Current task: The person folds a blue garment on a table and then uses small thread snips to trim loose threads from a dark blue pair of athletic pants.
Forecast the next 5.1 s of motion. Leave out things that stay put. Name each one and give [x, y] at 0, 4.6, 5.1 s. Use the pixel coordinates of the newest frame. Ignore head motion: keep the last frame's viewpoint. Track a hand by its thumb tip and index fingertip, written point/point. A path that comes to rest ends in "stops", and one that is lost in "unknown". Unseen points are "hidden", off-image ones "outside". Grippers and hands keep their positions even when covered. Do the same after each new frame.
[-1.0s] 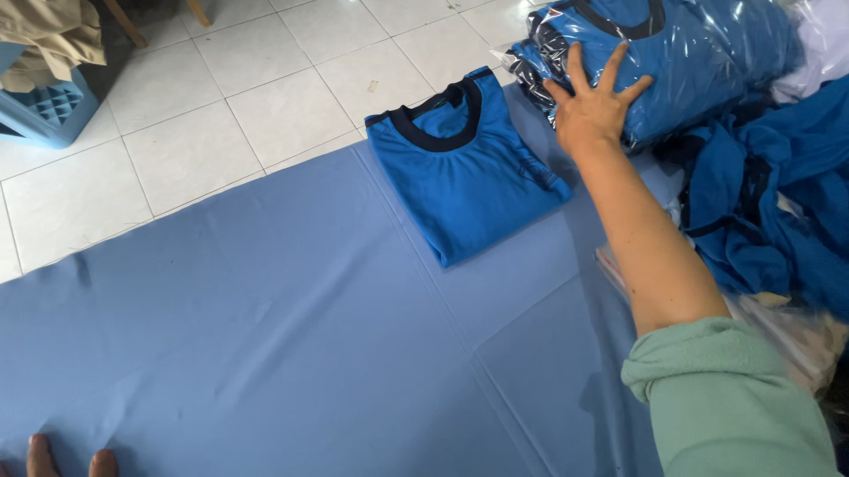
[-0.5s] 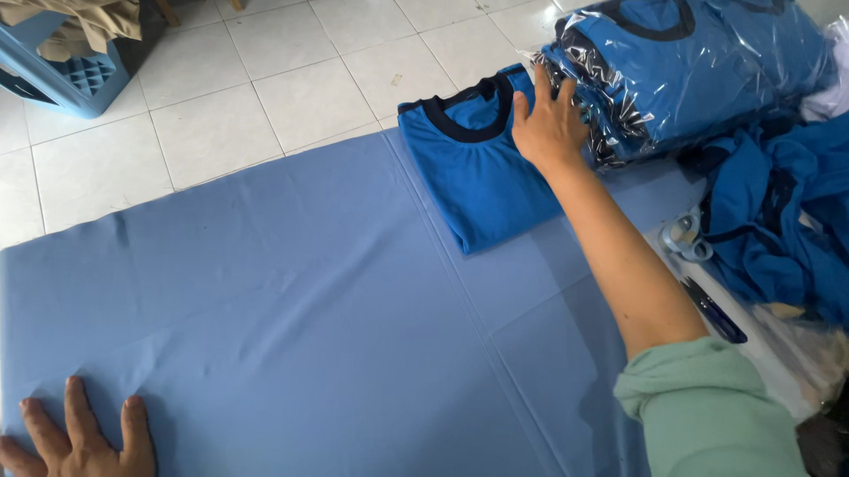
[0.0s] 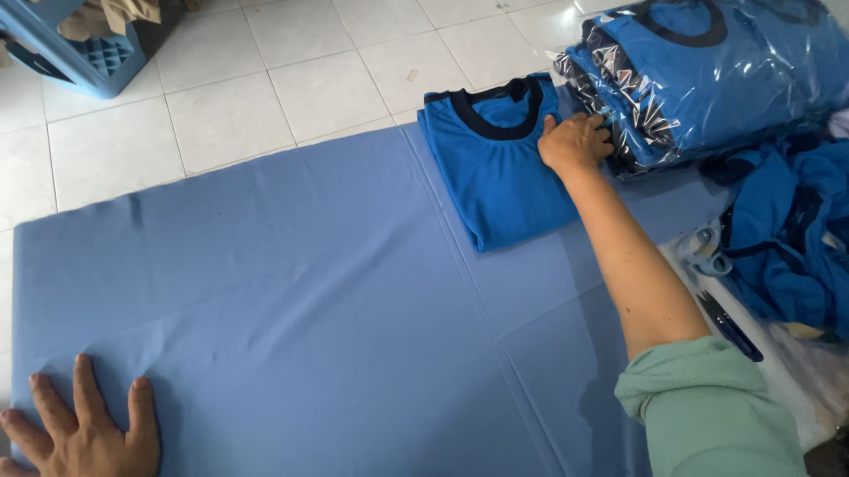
folded blue T-shirt with dark collar: [501, 166] [556, 197] [556, 197]

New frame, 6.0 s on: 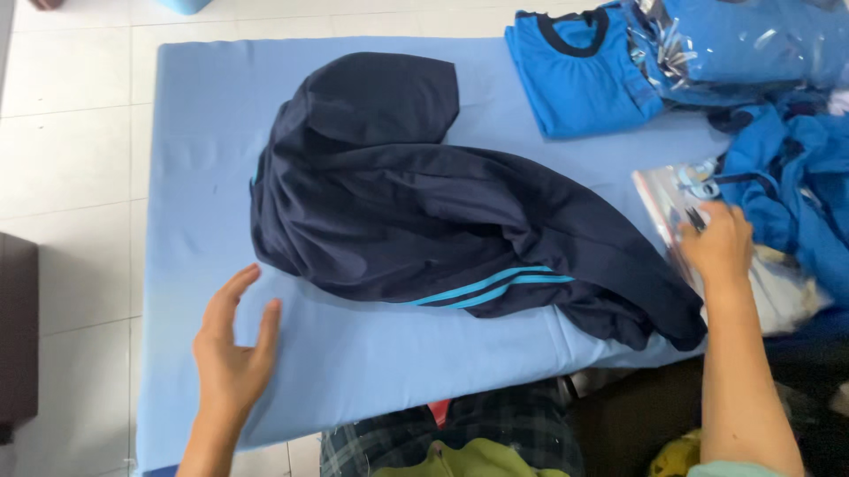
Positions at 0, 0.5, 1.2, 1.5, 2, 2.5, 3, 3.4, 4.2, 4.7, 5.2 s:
navy athletic pants with light blue stripes: [424, 212] [425, 200] [394, 208] [387, 200] [376, 204] [376, 210] [379, 200] [387, 201] [371, 184] [358, 183] [367, 186]
small dark thread snips: [696, 220] [713, 242] [601, 156] [486, 217] [523, 192] [553, 181] [682, 287] [660, 280] [574, 155] [461, 203] [459, 227]
left hand: [278, 312]/[265, 282] [351, 263]/[360, 262] [392, 295]/[400, 267] [450, 274]/[444, 253] [453, 261]/[448, 253] [433, 243]/[435, 245] [436, 252]/[440, 259] [463, 466]/[486, 450] [371, 260]/[377, 266] [402, 210]/[416, 204] [405, 216]/[415, 212]
right hand: [685, 225]/[700, 209] [720, 251]/[722, 248] [594, 159]/[601, 142] [463, 223]/[461, 219] [493, 201]/[490, 196] [530, 195]/[529, 188] [649, 273]/[649, 271] [623, 275]/[653, 253] [540, 160]/[543, 185] [416, 243]/[460, 169] [432, 220]/[441, 203]

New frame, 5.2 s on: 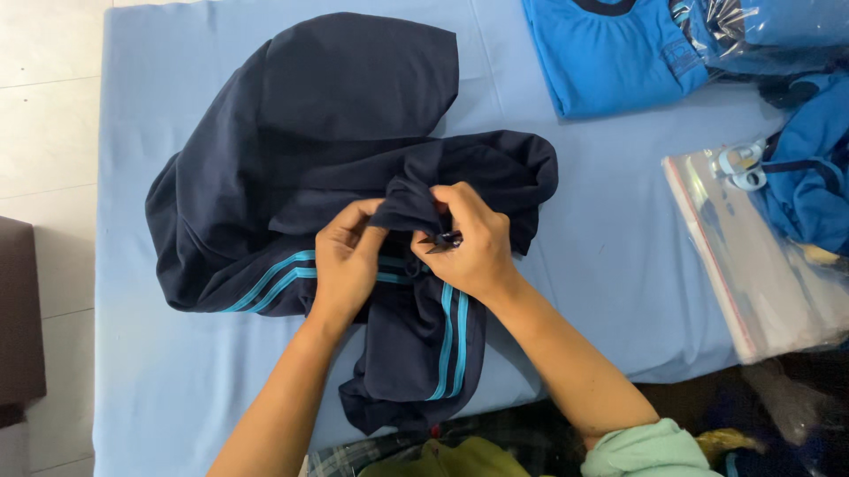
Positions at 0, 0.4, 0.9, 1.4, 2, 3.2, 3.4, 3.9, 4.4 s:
navy athletic pants with light blue stripes: [338, 186] [325, 186] [322, 186] [325, 188] [305, 184] [305, 178] [297, 183] [302, 181] [307, 184]
small dark thread snips: [447, 240] [481, 186] [480, 208] [499, 194] [451, 225] [452, 214] [480, 250] [408, 229] [410, 230]
left hand: [386, 219]/[398, 215] [369, 217]/[389, 216] [328, 202]/[367, 200] [353, 214]/[381, 214] [396, 233]/[376, 195] [374, 215]/[378, 215] [379, 217]/[379, 218] [374, 215]/[377, 221] [380, 219]/[383, 229]
right hand: [417, 226]/[426, 207] [447, 223]/[439, 210] [466, 239]/[451, 211] [465, 241]/[451, 216] [425, 234]/[416, 234] [429, 215]/[412, 214] [450, 228]/[432, 223] [403, 245]/[402, 246] [401, 242]/[419, 249]

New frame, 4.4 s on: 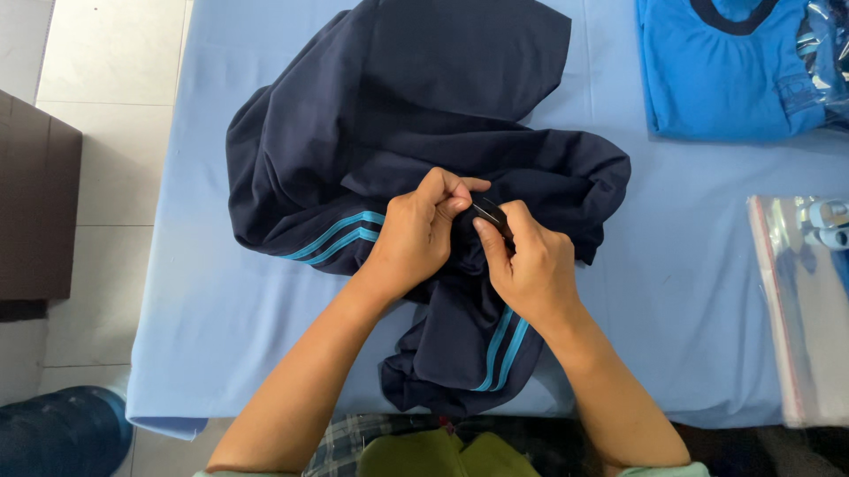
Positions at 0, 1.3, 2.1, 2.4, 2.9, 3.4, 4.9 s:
small dark thread snips: [492, 217] [491, 220] [495, 211] [524, 212] [528, 217] [533, 211] [576, 192]
left hand: [469, 200]/[469, 211] [473, 201]/[473, 208] [478, 208]/[478, 219] [464, 189]/[467, 194] [482, 206]/[484, 200] [440, 173]/[448, 188] [416, 176]/[449, 180]
right hand: [482, 228]/[496, 239] [483, 231]/[495, 244] [497, 224]/[504, 246] [503, 235]/[502, 222] [496, 234]/[500, 227] [502, 227]/[505, 221] [559, 217]/[546, 217]

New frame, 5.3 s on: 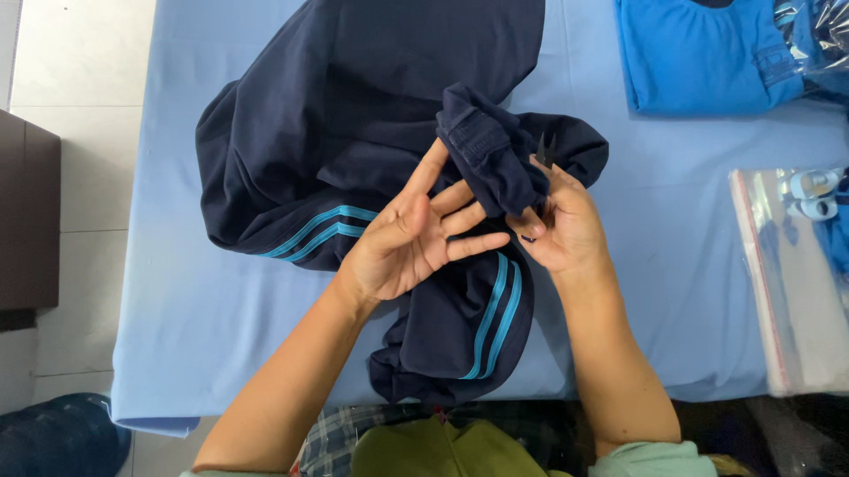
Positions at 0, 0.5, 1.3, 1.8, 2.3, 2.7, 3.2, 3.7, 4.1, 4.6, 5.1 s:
small dark thread snips: [545, 159] [567, 176] [598, 174] [599, 176] [591, 174] [586, 179] [578, 196] [570, 205] [563, 202] [551, 210] [615, 166]
left hand: [429, 208]/[456, 136] [440, 201]/[460, 162] [493, 259]/[469, 247] [447, 203]/[463, 173] [399, 188]/[419, 118] [404, 178]/[410, 118] [412, 186]/[421, 119] [460, 193]/[452, 156] [444, 188]/[442, 176] [468, 208]/[477, 213] [480, 213]/[476, 181]
right hand: [538, 173]/[529, 183] [521, 182]/[530, 165] [561, 190]/[553, 154] [539, 170]/[570, 185] [558, 170]/[541, 163] [539, 180]/[530, 167] [538, 186]/[531, 203] [524, 178]/[519, 210] [518, 180]/[519, 216] [505, 187]/[508, 217] [580, 155]/[588, 170]

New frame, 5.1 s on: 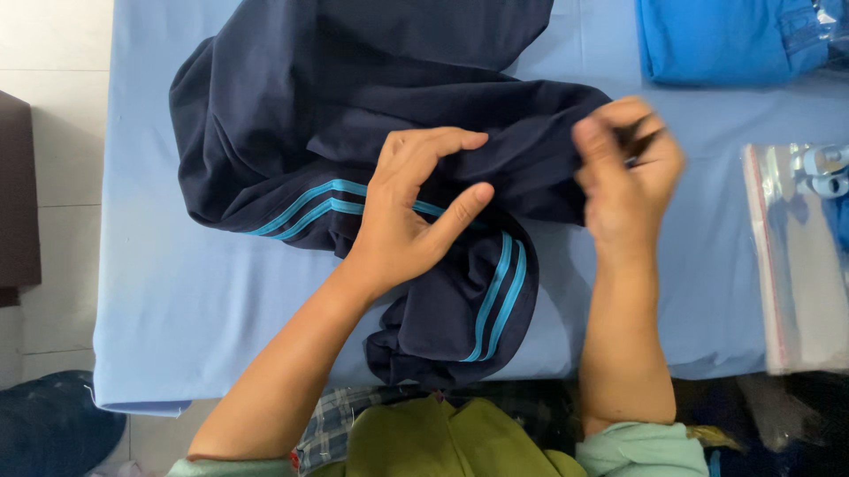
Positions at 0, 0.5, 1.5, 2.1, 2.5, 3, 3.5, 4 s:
navy athletic pants with light blue stripes: [358, 119] [369, 119] [380, 96] [375, 93] [372, 96] [377, 99] [375, 94] [374, 91]
small dark thread snips: [633, 140] [621, 152] [519, 243] [553, 173] [524, 190] [539, 176] [541, 199] [567, 163]
left hand: [488, 191]/[484, 155] [474, 199]/[463, 197] [440, 158]/[431, 162] [438, 163]/[433, 165] [461, 173]/[453, 174] [453, 174]/[459, 175] [479, 207]/[472, 201] [415, 158]/[439, 176]
right hand: [595, 128]/[602, 144] [554, 148]/[568, 140] [452, 249]/[496, 215] [503, 182]/[504, 184] [466, 191]/[486, 179] [488, 187]/[492, 183] [471, 219]/[503, 183] [528, 172]/[532, 186]

